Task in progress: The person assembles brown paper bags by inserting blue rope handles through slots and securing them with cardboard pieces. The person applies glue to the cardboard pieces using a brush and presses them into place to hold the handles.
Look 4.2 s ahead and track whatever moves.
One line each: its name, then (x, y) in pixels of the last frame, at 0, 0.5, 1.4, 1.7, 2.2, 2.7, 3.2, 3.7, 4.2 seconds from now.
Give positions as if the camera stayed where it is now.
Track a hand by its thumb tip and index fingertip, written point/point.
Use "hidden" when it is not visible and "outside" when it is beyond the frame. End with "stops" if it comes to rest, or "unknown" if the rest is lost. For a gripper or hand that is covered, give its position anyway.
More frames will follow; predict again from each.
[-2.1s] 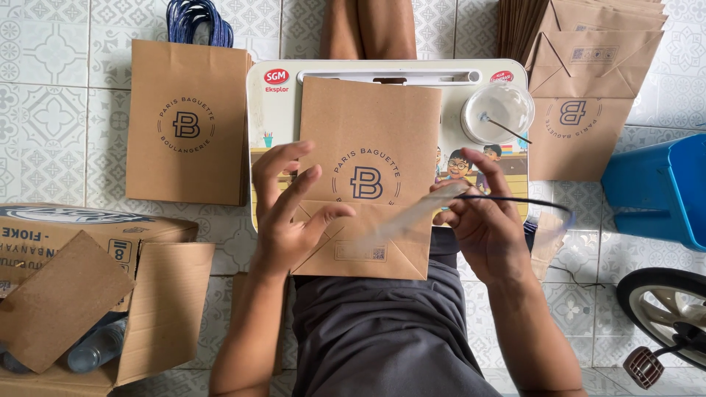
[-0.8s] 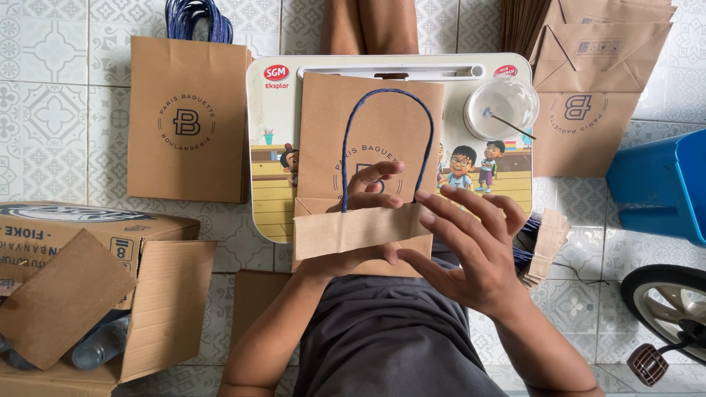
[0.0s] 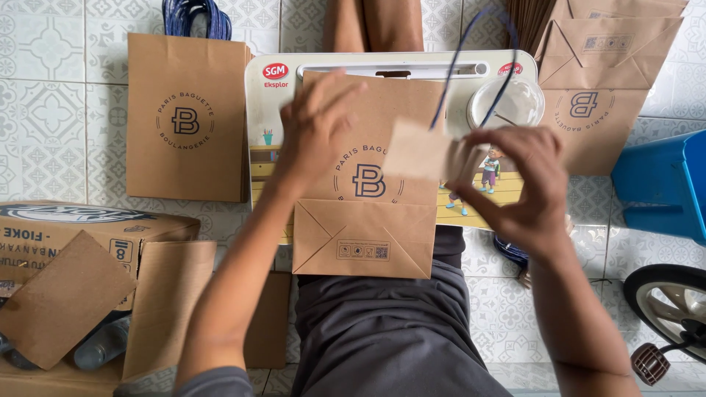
brown Paris Baguette paper bag: (367, 179) (369, 174) (344, 63) (338, 62) (340, 63) (345, 67) (344, 62) (341, 51) (338, 39)
blue rope handle with cardboard strip: (439, 152) (487, 52) (366, 61) (370, 72) stops
left hand: (347, 122)/(363, 86) (354, 88)/(352, 84) (343, 104)/(351, 105) (345, 105)/(350, 104) (336, 85)/(343, 92) (323, 94)/(343, 88) (310, 94)/(339, 88) (316, 87)/(339, 82) (318, 89)/(340, 85)
right hand: (451, 180)/(480, 137) (482, 85)/(503, 35) (380, 80)/(383, 41) (389, 82)/(388, 57) (387, 78)/(380, 64) (383, 87)/(379, 67) (385, 87)/(379, 65) (400, 61)/(384, 53) (397, 62)/(395, 52)

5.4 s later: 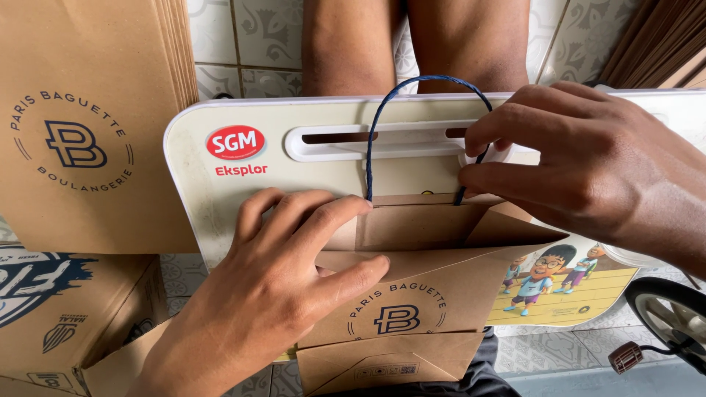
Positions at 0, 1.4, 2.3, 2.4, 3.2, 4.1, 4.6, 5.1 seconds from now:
left hand: (317, 255)/(372, 264) (360, 249)/(368, 267) (353, 244)/(370, 264) (354, 245)/(371, 265) (358, 247)/(369, 265) (376, 262)/(372, 258) stops
right hand: (476, 165)/(472, 180) (471, 176)/(474, 175) (465, 171)/(475, 172) (467, 167)/(475, 169) (466, 164)/(477, 169) (460, 277)/(485, 231) (487, 243)/(493, 229) (494, 251)/(491, 233)

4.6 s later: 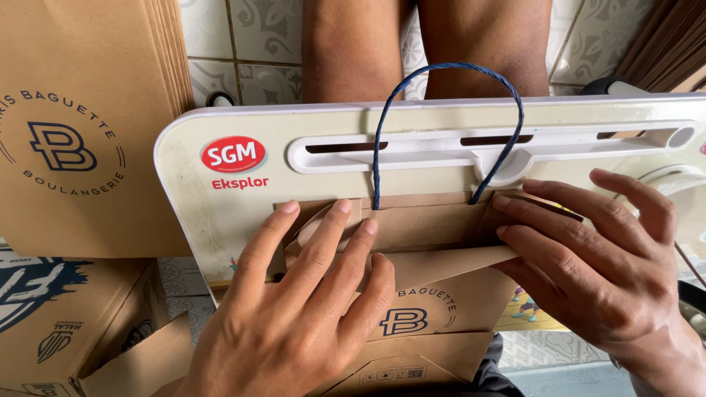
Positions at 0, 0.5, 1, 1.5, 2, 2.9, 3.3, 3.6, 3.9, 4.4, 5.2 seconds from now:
left hand: (382, 273)/(372, 269) (383, 279)/(370, 272) (387, 275)/(372, 270) (377, 266)/(385, 252) (358, 252)/(378, 254) (383, 257)/(380, 254) (375, 255)/(380, 253) (374, 248)/(390, 243) (382, 263)/(387, 262) (371, 265)/(384, 274) (373, 269)/(388, 271)
right hand: (501, 253)/(508, 238) (509, 261)/(505, 242) (508, 267)/(502, 241) (492, 245)/(499, 229) (499, 250)/(498, 231) (501, 249)/(502, 228) (500, 248)/(501, 227) (499, 249)/(498, 226) (528, 261)/(504, 219) (495, 137)/(517, 112) (521, 147)/(499, 147)

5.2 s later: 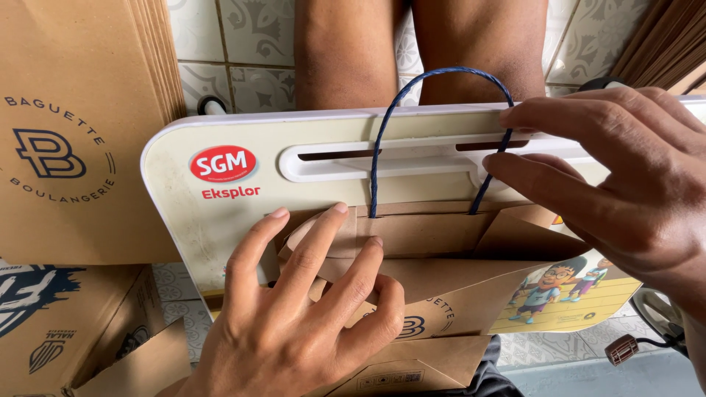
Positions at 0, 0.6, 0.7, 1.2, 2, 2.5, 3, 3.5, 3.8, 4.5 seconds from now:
brown Paris Baguette paper bag: (410, 300) (400, 292) (399, 292) (400, 287) (397, 295) (400, 294) (402, 286) (409, 313) (413, 331) (415, 342)
blue rope handle with cardboard strip: (421, 226) (422, 217) (432, 181) (428, 170) (433, 195) (440, 194) (431, 169) (443, 205) (452, 304) (455, 340)
left hand: (369, 281)/(384, 282) (383, 261)/(410, 239) (362, 258)/(431, 253) (388, 275)/(406, 245) (398, 298)/(386, 263) (379, 314)/(379, 272) (389, 291)/(374, 246) (402, 311)/(366, 262) (404, 349)/(392, 354) (409, 365)/(415, 376)
right hand: (515, 155)/(494, 155) (451, 271)/(469, 267) (443, 264)/(460, 246) (428, 282)/(461, 244) (376, 387)/(421, 247) (423, 366)/(471, 254) (442, 319)/(496, 241) (471, 302)/(515, 279) (483, 365)/(507, 354) (492, 372)/(495, 380)

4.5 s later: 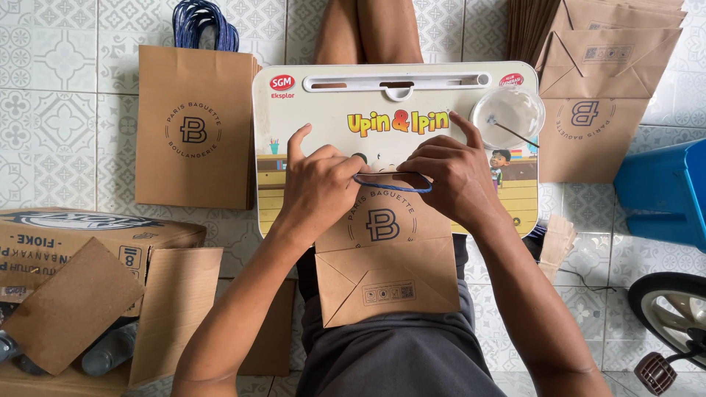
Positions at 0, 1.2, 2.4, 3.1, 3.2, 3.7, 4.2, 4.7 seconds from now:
brown Paris Baguette paper bag: (384, 240) (352, 193) stops
blue rope handle with cardboard strip: (392, 183) (359, 58) (355, 69) stops
blue rope handle with cardboard strip: hidden hidden (554, 252) (455, 224) (438, 205) (411, 177) stops
thin glue brush: (514, 133) (514, 133) (514, 133) (514, 133) (514, 133) (518, 134) (527, 126) (528, 114)
left hand: (358, 168)/(361, 175) (340, 122)/(327, 99) (466, 214)/(470, 213) (464, 226)/(476, 212) (426, 200)/(438, 192) (399, 178)/(404, 158) (402, 177)/(405, 159) (405, 172)/(410, 156)
right hand: (403, 172)/(403, 170) (488, 156)/(496, 144) (550, 261)/(573, 247) (477, 226)/(461, 222) (496, 201)/(499, 187) (542, 144)/(543, 140) (563, 134)/(564, 131) (563, 115)/(561, 120)

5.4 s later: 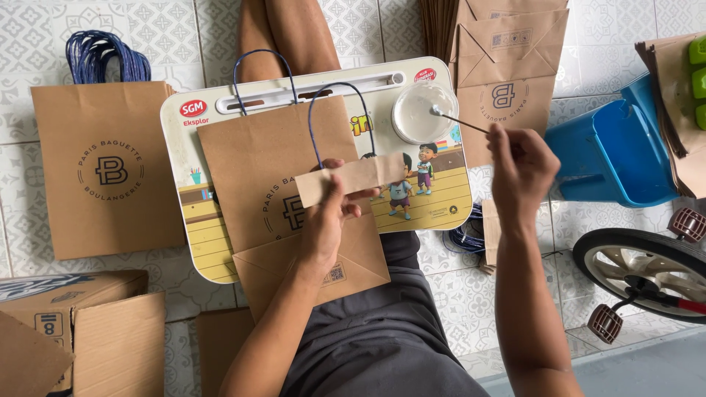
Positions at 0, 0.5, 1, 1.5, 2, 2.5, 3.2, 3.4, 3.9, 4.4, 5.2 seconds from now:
blue rope handle with cardboard strip: (351, 176) (372, 100) (370, 103) (339, 115) (374, 138) (372, 148) (370, 163) (366, 169) (367, 175) (358, 178) (362, 185)
thin glue brush: (461, 121) (412, 122) (434, 119) (444, 119) (405, 164) (399, 173) (368, 200) (408, 171) (360, 215) (392, 194) (413, 189)
left hand: (334, 175)/(340, 164) (329, 85)/(357, 76) (329, 89)/(355, 81) (303, 109)/(328, 97) (317, 146)/(357, 123) (283, 174)/(350, 134) (307, 177)/(338, 162) (300, 183)/(337, 170) (293, 218)/(340, 178) (287, 233)/(335, 183) (289, 235)/(340, 192)
right hand: (494, 125)/(491, 136) (423, 126)/(426, 143) (452, 124)/(452, 140) (466, 138)/(468, 145) (423, 187)/(429, 190) (419, 194)/(414, 186) (385, 217)/(381, 216) (422, 190)/(417, 192) (375, 235)/(372, 239) (410, 213)/(406, 218) (428, 206)/(421, 215)

